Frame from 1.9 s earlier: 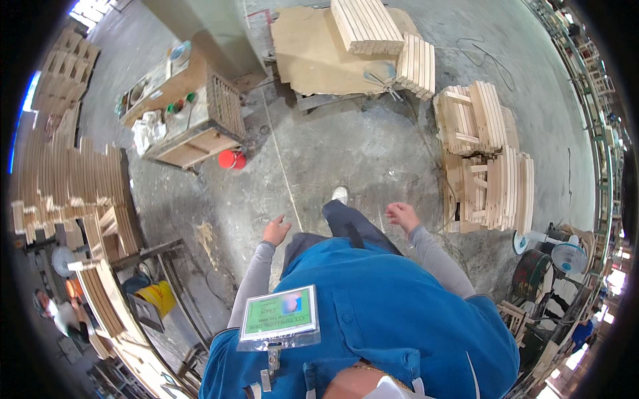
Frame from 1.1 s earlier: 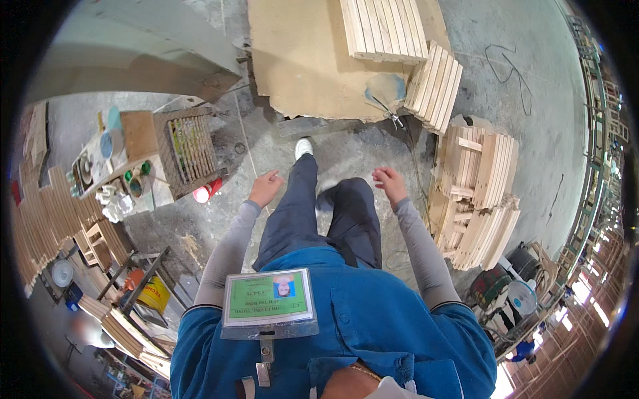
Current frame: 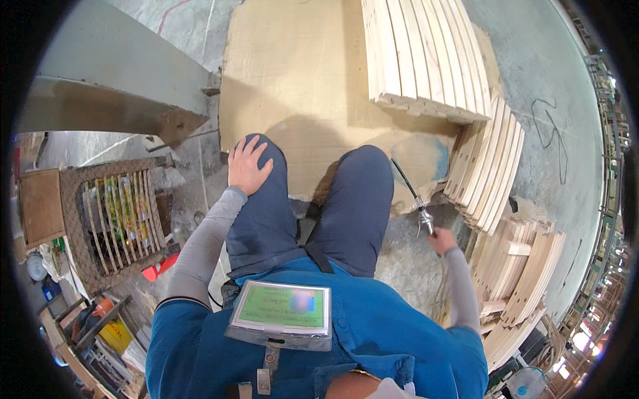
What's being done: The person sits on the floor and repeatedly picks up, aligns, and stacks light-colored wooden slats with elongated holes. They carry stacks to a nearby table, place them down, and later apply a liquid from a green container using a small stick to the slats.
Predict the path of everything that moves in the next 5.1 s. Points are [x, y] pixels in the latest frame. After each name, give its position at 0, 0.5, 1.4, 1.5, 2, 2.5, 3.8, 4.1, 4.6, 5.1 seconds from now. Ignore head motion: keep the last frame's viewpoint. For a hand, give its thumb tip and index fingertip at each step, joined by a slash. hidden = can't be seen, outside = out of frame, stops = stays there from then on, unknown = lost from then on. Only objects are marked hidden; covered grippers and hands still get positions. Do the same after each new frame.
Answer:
metal air blow gun with hose: [422, 211] [337, 81] [344, 46] [350, 39] [362, 98] [420, 200] hidden hidden hidden hidden
bunch of five slotted wooden slats: hidden hidden [363, 28] [363, 28] [363, 28] [363, 28] [346, 28] [326, 85] [330, 94] [326, 81]
left hand: [268, 161]/[263, 144] [274, 160]/[269, 146] [268, 159]/[265, 146] [268, 159]/[264, 146] [267, 160]/[263, 146] [336, 115]/[341, 121] [315, 93]/[332, 89] [286, 153]/[295, 156] [330, 148]/[315, 123] [346, 153]/[344, 127]
right hand: [430, 239]/[431, 233] [343, 105]/[341, 116] [338, 53]/[344, 60] [342, 40]/[348, 47] [371, 136]/[373, 121] [420, 213]/[426, 202] [350, 71]/[378, 42] [331, 130]/[345, 115] [351, 115]/[356, 107] [346, 82]/[349, 80]

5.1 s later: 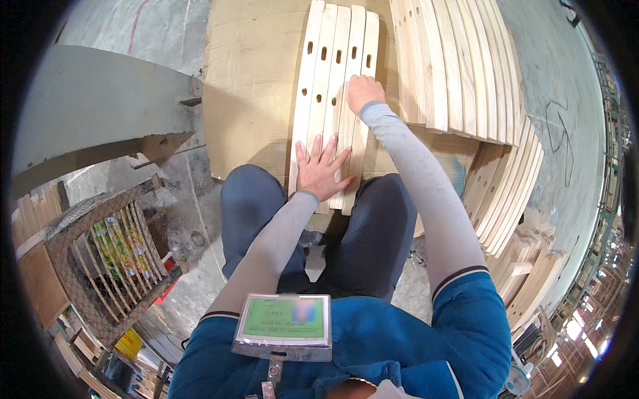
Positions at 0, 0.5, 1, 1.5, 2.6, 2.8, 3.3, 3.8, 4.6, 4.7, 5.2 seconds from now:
bunch of five slotted wooden slats: [333, 108] [326, 112] [324, 114] [321, 116] [321, 113] [321, 114] [324, 112] [326, 111] [329, 114] stops
right hand: [352, 88]/[355, 84] [348, 95]/[349, 97] [350, 97]/[348, 92] [342, 104]/[346, 103] [333, 101]/[333, 99] [329, 104]/[332, 102] [328, 85]/[331, 83] [299, 97]/[303, 94] [355, 63]/[354, 62] [354, 58]/[356, 58] [343, 136]/[365, 141]

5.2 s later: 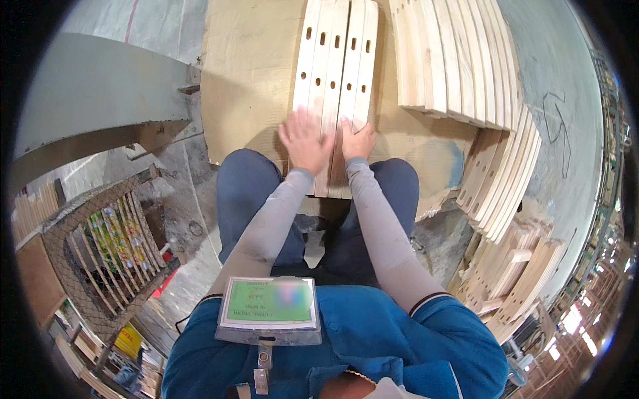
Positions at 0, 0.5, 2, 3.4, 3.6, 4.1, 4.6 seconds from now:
bunch of five slotted wooden slats: [332, 98] [328, 93] [364, 120] [319, 172] [334, 170] [306, 283] [288, 320]
left hand: [330, 132]/[311, 110] [291, 108]/[296, 111] [239, 151]/[252, 135] [231, 193]/[253, 161] [232, 187]/[279, 161] [222, 249]/[258, 237] [213, 266]/[251, 260]
right hand: [343, 120]/[364, 127] [338, 125]/[350, 106] [396, 176]/[418, 138] [357, 180]/[350, 149] [367, 176]/[363, 142] [337, 299]/[339, 254] [322, 305]/[328, 261]

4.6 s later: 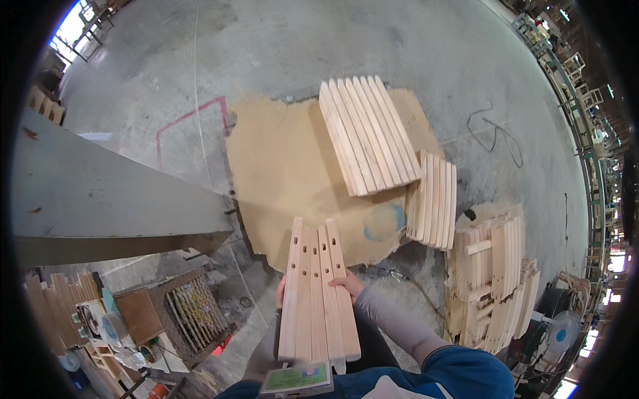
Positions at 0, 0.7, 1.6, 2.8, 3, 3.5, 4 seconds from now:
bunch of five slotted wooden slats: [316, 296] outside hidden hidden hidden hidden hidden
right hand: [329, 284]/[328, 269] outside outside unknown

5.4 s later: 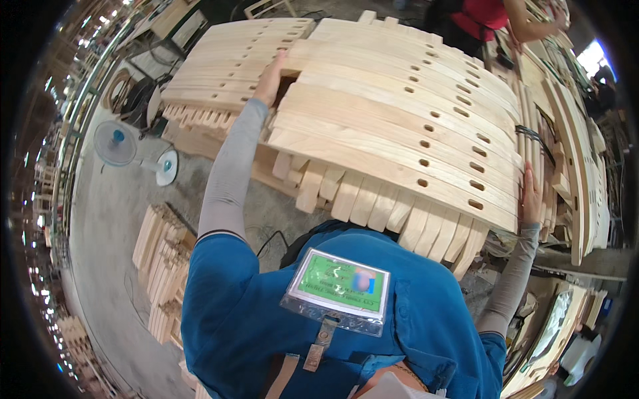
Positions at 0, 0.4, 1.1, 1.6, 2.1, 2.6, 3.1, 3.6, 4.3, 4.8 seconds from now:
bunch of five slotted wooden slats: [394, 155] [410, 157] [405, 160] [380, 163] [397, 146] [394, 148] [264, 94] stops
left hand: [277, 56]/[288, 55] [282, 50]/[299, 51] [299, 29]/[311, 35] [283, 22]/[287, 22] [254, 96]/[277, 85] [272, 105]/[285, 94] [254, 211]/[246, 205] [267, 278]/[258, 270] [227, 313]/[223, 312] [185, 268]/[181, 265]
right hand: [529, 170]/[525, 161] [532, 169]/[524, 161] [545, 139]/[532, 133] [518, 91]/[507, 92] [548, 188]/[537, 170] [536, 194]/[527, 179] [517, 191]/[517, 167] [328, 227]/[317, 213] [185, 288]/[179, 285] [151, 215]/[150, 211]

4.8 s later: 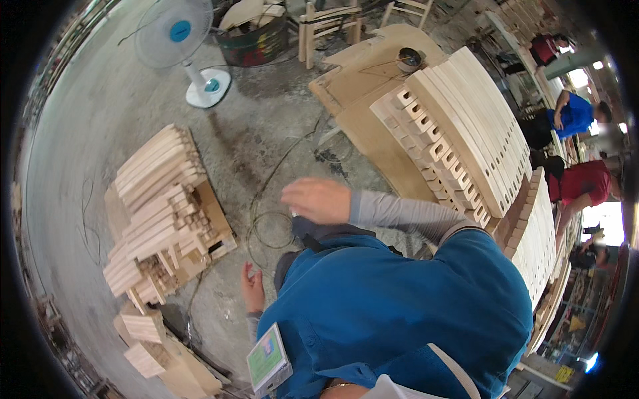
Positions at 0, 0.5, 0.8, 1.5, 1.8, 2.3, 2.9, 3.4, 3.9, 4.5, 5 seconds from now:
glue cup with green handle: [409, 60] [409, 60] [409, 60] [409, 60] [415, 66] [405, 23] [443, 59] [437, 36] [415, 36] [516, 98] [540, 131]
thin wooden glue stick: hidden hidden [374, 84] [376, 61] [410, 50] [526, 196] [520, 208] [535, 150] [492, 95] [552, 164] [549, 185]
left hand: [258, 271]/[245, 260] [252, 147]/[251, 140] [293, 59]/[297, 56] [419, 58]/[422, 55] [423, 68]/[427, 69] [383, 12]/[385, 19] [419, 52]/[421, 54] [415, 29]/[418, 30] [411, 33]/[413, 35] [489, 80]/[490, 80] [508, 111]/[508, 112]
right hand: [293, 212]/[288, 201] [362, 71]/[362, 70] [380, 69]/[381, 71] [366, 63]/[368, 59] [411, 49]/[417, 40] [526, 183]/[531, 183] [521, 206]/[524, 199] [536, 141]/[543, 132] [490, 89]/[488, 96] [555, 169]/[556, 164] [546, 180]/[550, 181]

